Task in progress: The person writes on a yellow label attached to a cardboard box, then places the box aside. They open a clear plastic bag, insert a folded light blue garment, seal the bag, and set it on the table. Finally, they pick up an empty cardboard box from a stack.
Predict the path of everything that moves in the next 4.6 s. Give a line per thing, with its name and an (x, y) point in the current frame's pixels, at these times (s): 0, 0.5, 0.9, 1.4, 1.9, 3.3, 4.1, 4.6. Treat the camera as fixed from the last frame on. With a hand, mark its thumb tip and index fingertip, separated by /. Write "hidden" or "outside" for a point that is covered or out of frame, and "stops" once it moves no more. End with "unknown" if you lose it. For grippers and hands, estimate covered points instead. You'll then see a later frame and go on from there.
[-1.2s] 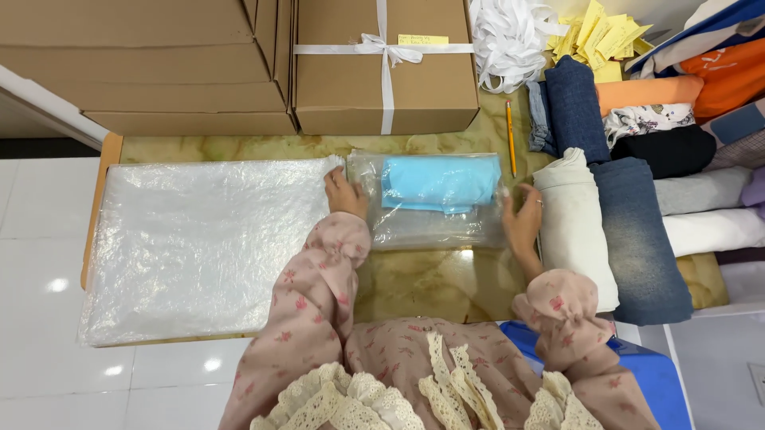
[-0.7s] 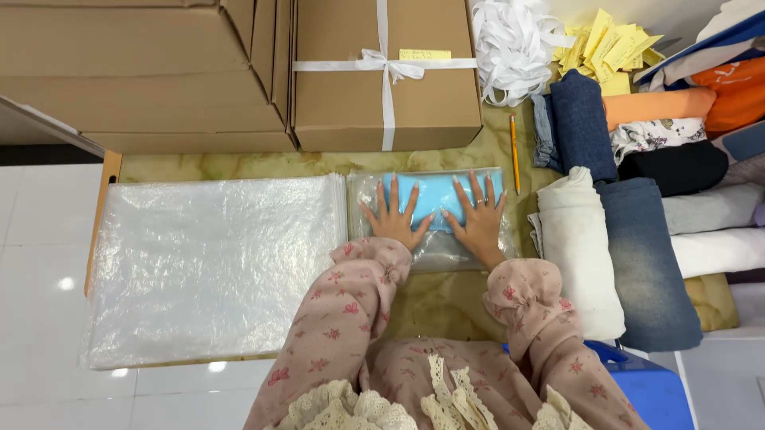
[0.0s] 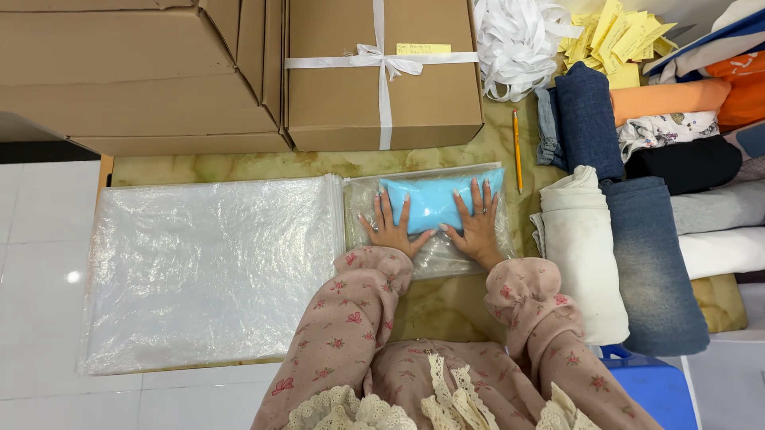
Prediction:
clear plastic bag with folded light blue garment: (432, 216) (433, 221) (433, 220) (387, 213) (322, 237) (279, 317) stops
left hand: (435, 229)/(409, 195) (391, 201)/(380, 194) (369, 211)/(359, 221) (292, 206)/(293, 211) (230, 248)/(225, 247) (164, 189)/(168, 182) unknown
right hand: (438, 225)/(451, 189) (497, 201)/(504, 185) (491, 201)/(496, 207) (459, 185)/(456, 199) (381, 203)/(379, 193) (486, 216)/(490, 205) unknown

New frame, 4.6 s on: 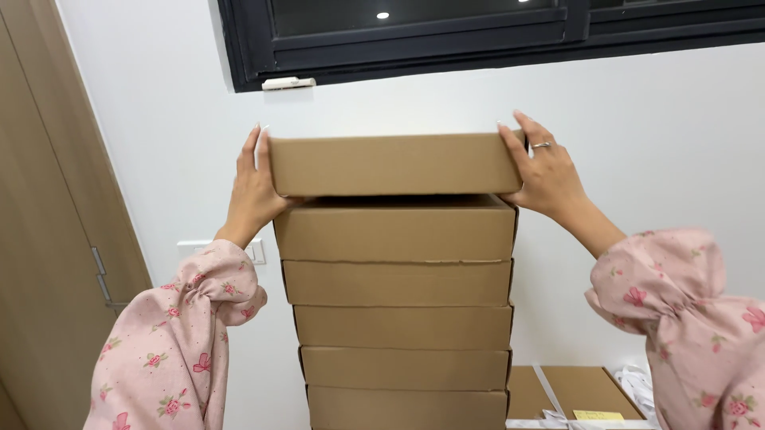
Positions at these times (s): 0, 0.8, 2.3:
plain brown cardboard box: (396, 165) (501, 153) outside
left hand: (309, 201)/(268, 128) (345, 260)/(366, 247) outside
right hand: (500, 192)/(501, 126) (630, 233)/(662, 240) outside

